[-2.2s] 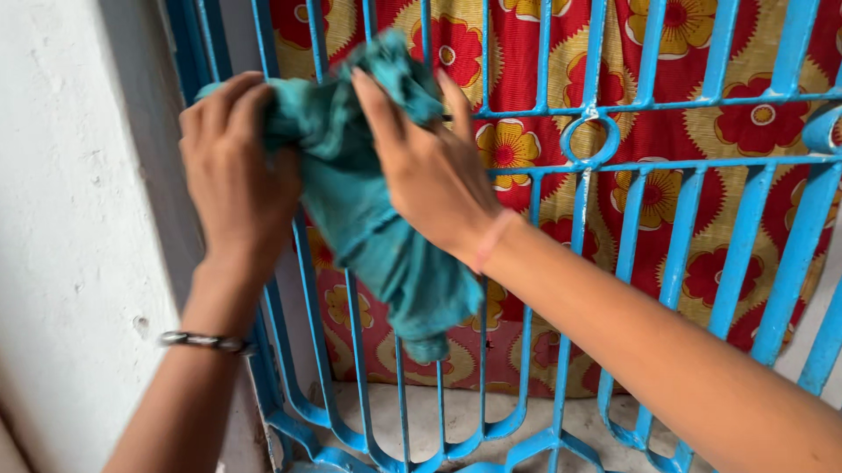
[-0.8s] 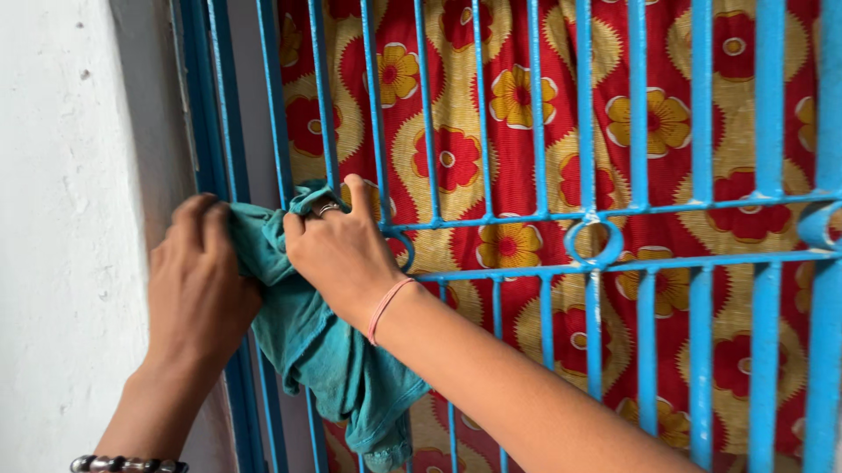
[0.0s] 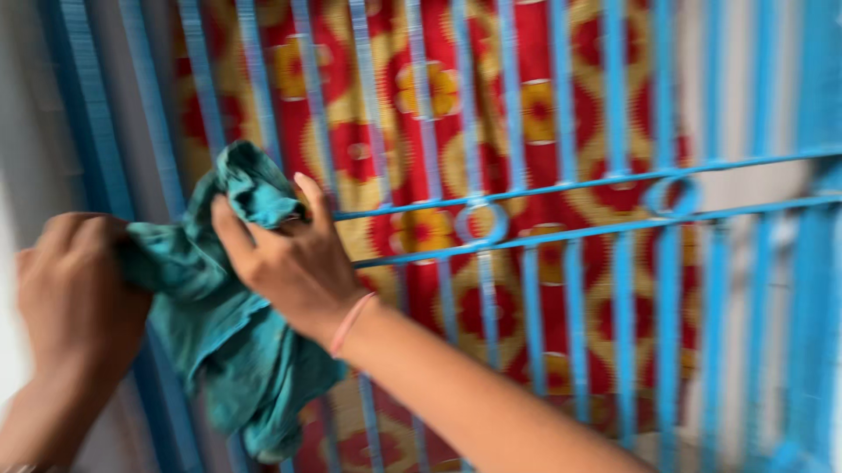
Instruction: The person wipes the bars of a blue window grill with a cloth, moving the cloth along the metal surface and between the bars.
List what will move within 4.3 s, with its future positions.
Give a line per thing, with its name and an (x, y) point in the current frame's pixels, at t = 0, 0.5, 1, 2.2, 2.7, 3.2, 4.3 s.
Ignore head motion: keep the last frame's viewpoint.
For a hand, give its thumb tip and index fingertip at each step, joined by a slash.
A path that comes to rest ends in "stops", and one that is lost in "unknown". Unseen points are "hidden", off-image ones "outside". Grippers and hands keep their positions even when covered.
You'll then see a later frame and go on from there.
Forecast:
teal cloth: (230, 315) (256, 315) (309, 282) (408, 345) (404, 347) (427, 331) (365, 326)
right hand: (253, 230)/(221, 197) (286, 233)/(284, 243) (369, 220)/(354, 188) (414, 273)/(388, 221) (412, 269)/(392, 222) (428, 262)/(419, 203) (406, 254)/(392, 218)

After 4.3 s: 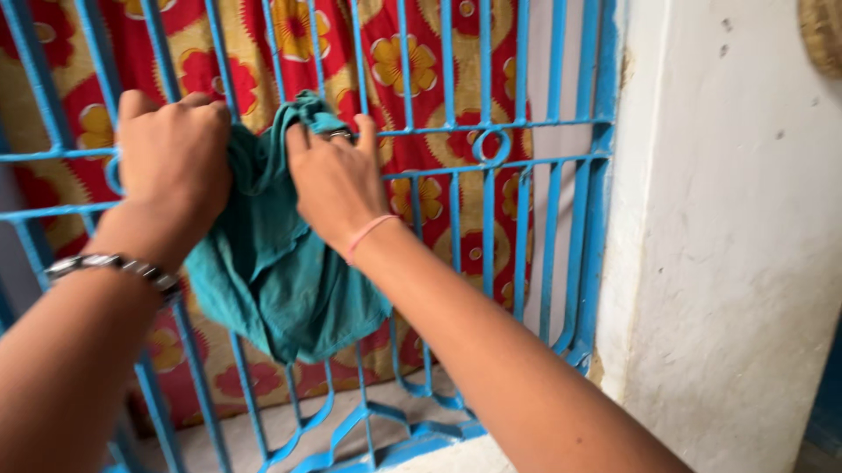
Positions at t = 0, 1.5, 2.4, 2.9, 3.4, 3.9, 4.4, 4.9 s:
teal cloth: (276, 236) (241, 236) (258, 332) (279, 443) outside outside outside (412, 452)
left hand: (205, 144)/(219, 138) (167, 177)/(149, 149) (225, 292)/(163, 241) (259, 467)/(207, 423) outside outside outside/(319, 471) (388, 434)/(394, 415)
right hand: (312, 170)/(298, 135) (279, 162)/(242, 111) (272, 302)/(261, 279) (303, 447)/(287, 416) outside/(321, 440) outside (387, 444)/(403, 446) (398, 437)/(400, 405)

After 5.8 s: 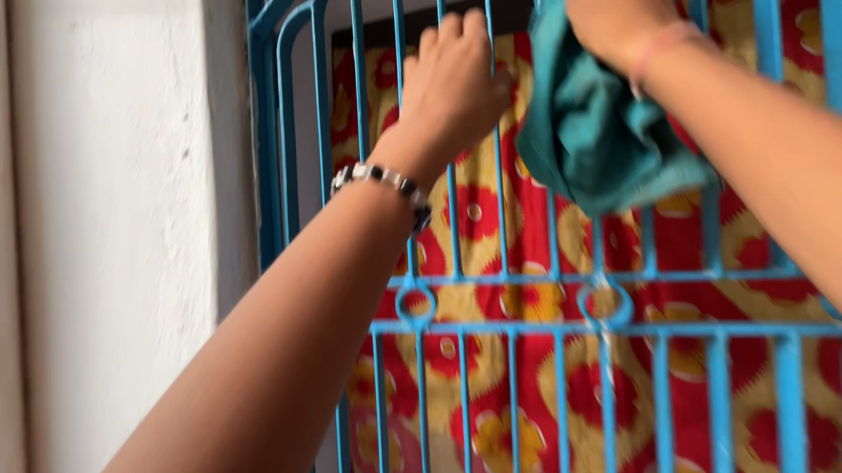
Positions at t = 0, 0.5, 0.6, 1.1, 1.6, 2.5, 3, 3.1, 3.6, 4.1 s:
teal cloth: (589, 204) (556, 37) (551, 12) (527, 43) (539, 38) (608, 71) (619, 55) (605, 54) outside outside
left hand: (512, 76)/(482, 35) (470, 39)/outside (467, 47)/outside (462, 49)/(460, 4) (464, 50)/(462, 9) (447, 48)/(450, 3) (447, 36)/(448, 0) (443, 35)/outside (436, 35)/(445, 11) (447, 43)/(447, 13)

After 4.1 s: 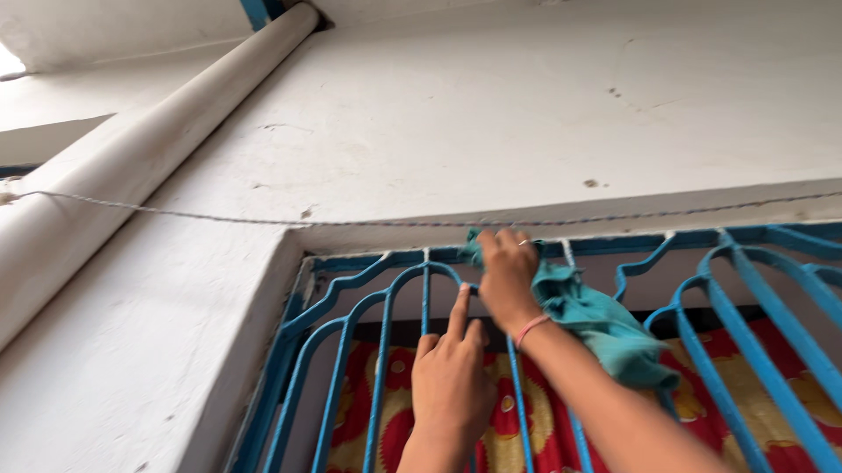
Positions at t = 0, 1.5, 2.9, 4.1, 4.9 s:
teal cloth: (579, 309) (660, 313) outside hidden hidden
left hand: (473, 371)/(477, 343) (477, 413)/(464, 336) outside unknown
right hand: (503, 260)/(492, 240) (527, 269)/(523, 246) outside unknown

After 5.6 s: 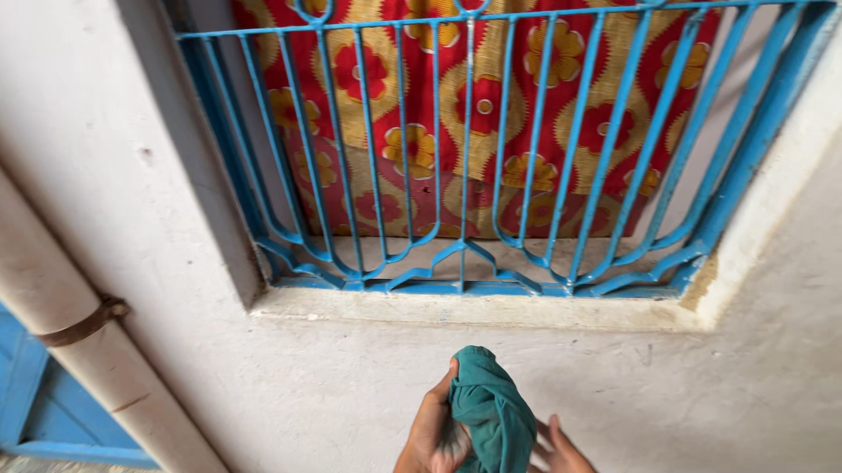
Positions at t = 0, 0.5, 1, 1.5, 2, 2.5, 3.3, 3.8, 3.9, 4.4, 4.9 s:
teal cloth: (491, 414) (503, 424) (510, 393) (569, 389) (784, 84) (747, 64) (761, 13) (700, 152) (715, 122) (726, 97) (698, 169)
left hand: (450, 359)/(480, 362) (464, 389)/(457, 400) (492, 359)/(492, 361) (482, 365)/(461, 355) (578, 149)/(548, 106) (621, 57)/outside (633, 46)/outside (628, 46)/outside (630, 45)/outside (628, 47)/outside (630, 52)/outside
right hand: (553, 412)/(527, 416) (537, 386)/(507, 386) (526, 379)/(508, 372) (569, 385)/(568, 363) (768, 102)/(767, 100) (716, 109)/(730, 89) (736, 59)/(748, 44) (687, 174)/(700, 156) (703, 145)/(717, 129) (707, 133)/(729, 110) (689, 195)/(701, 169)

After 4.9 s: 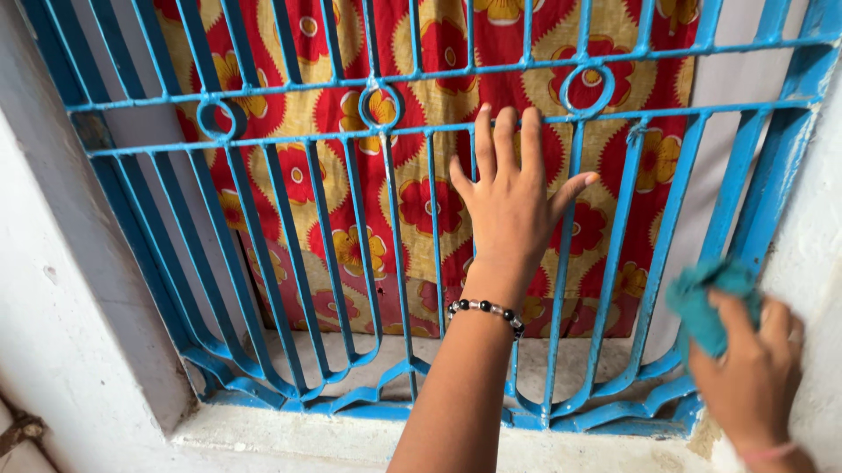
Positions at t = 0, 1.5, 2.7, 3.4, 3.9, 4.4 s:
teal cloth: (710, 300) (704, 335) (681, 379) (743, 185) (694, 341) (735, 188)
left hand: (593, 173)/(529, 112) (594, 175)/(527, 108) (620, 283)/(625, 211) (621, 280)/(609, 218) (619, 281)/(609, 216) (613, 278)/(604, 213)
right hand: (701, 331)/(713, 301) (694, 351)/(715, 312) (673, 397)/(686, 363) (719, 229)/(739, 205) (681, 348)/(701, 319) (724, 230)/(737, 192)

